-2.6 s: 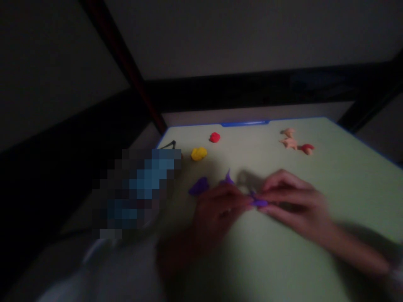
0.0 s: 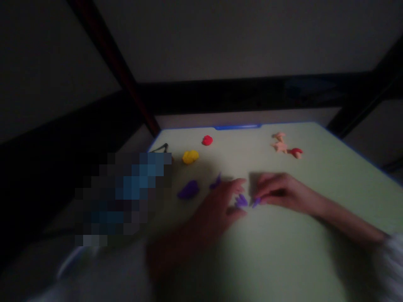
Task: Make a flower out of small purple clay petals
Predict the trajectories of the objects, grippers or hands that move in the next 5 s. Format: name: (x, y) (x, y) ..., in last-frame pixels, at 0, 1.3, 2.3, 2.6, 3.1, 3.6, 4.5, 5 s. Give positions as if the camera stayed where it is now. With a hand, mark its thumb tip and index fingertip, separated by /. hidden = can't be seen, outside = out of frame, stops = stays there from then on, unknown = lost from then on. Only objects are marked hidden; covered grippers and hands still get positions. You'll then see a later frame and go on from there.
purple clay petal: (256, 202) (250, 203) stops
left hand: (242, 212)/(247, 185) (239, 210)/(243, 213) (242, 211)/(243, 217) (241, 211)/(242, 217) (236, 212)/(244, 208) (240, 208)/(242, 199) (243, 206)/(242, 207) (241, 206)/(242, 207)
right hand: (259, 204)/(254, 204) (253, 206)/(246, 205) (252, 205)/(244, 204) (252, 204)/(245, 202) (252, 202)/(246, 202) (251, 202)/(249, 204) stops

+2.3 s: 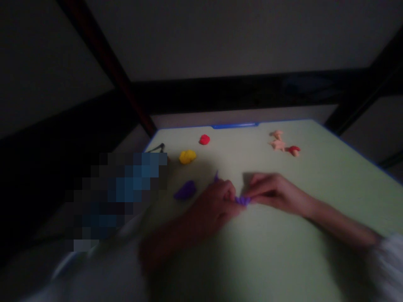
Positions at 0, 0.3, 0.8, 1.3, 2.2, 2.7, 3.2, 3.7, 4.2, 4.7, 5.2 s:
left hand: (240, 210)/(241, 217) (239, 210)/(240, 217) (234, 212)/(242, 208) (238, 208)/(239, 198) (240, 205)/(240, 207) (239, 206)/(240, 207) (239, 207)/(240, 207) (240, 208)/(240, 208) (236, 209)/(238, 194) (237, 209)/(239, 197) (236, 210)/(240, 200)
right hand: (249, 205)/(242, 203) (250, 204)/(243, 202) (249, 202)/(244, 202) (249, 202)/(247, 204) (249, 203)/(247, 206) (249, 205)/(248, 207) (259, 227)/(244, 206) (255, 238)/(240, 213) (252, 217)/(240, 196) (249, 216)/(240, 201) (252, 214)/(243, 201)

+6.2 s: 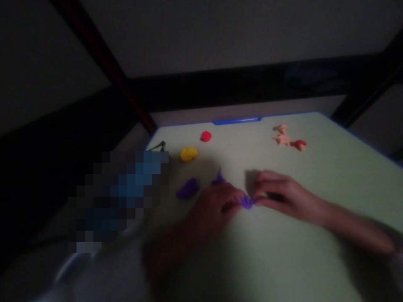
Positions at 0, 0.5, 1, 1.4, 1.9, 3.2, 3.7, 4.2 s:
left hand: (240, 205)/(247, 203) (240, 205)/(248, 205) (242, 206)/(248, 211) (250, 221)/(251, 215) (250, 224)/(251, 212) (235, 188)/(244, 197) (247, 213)/(247, 223) (230, 196)/(224, 206)
right hand: (256, 204)/(254, 204) (255, 205)/(254, 206) (255, 206)/(257, 208) (256, 206)/(258, 208) (256, 207)/(257, 208) (257, 187)/(248, 186) (240, 230)/(232, 206) (263, 167)/(261, 178)

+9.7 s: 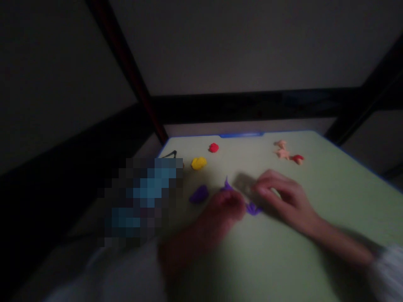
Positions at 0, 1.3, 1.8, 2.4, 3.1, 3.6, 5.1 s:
small purple clay piece: hidden (238, 202) (251, 208) (253, 215) (244, 201) (244, 204) (250, 209)
left hand: (249, 204)/(242, 207) (242, 190)/(240, 207) (258, 216)/(245, 186) (259, 216)/(244, 186) (246, 204)/(230, 172) (245, 210)/(233, 176) (249, 218)/(242, 185)
right hand: (259, 191)/(256, 199) (260, 192)/(257, 199) (256, 212)/(249, 201) (258, 214)/(256, 221) (253, 204)/(249, 200) (252, 207)/(258, 222) (249, 218)/(245, 211)

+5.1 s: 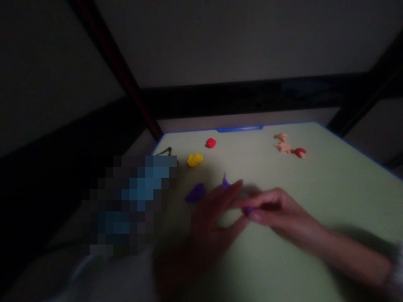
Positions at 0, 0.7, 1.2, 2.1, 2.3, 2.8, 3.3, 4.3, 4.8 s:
left hand: (249, 218)/(241, 184) (257, 221)/(247, 182) (252, 216)/(237, 178) (255, 220)/(241, 178) (258, 219)/(244, 178) (256, 221)/(242, 180) (248, 213)/(231, 176) (250, 213)/(234, 179) (250, 211)/(232, 180)
right hand: (249, 220)/(244, 212) (252, 221)/(255, 211) (253, 223)/(248, 210) (255, 222)/(249, 210) (253, 222)/(251, 213) (252, 221)/(252, 216) (255, 212)/(256, 209) (252, 213)/(249, 215) (256, 213)/(248, 209)

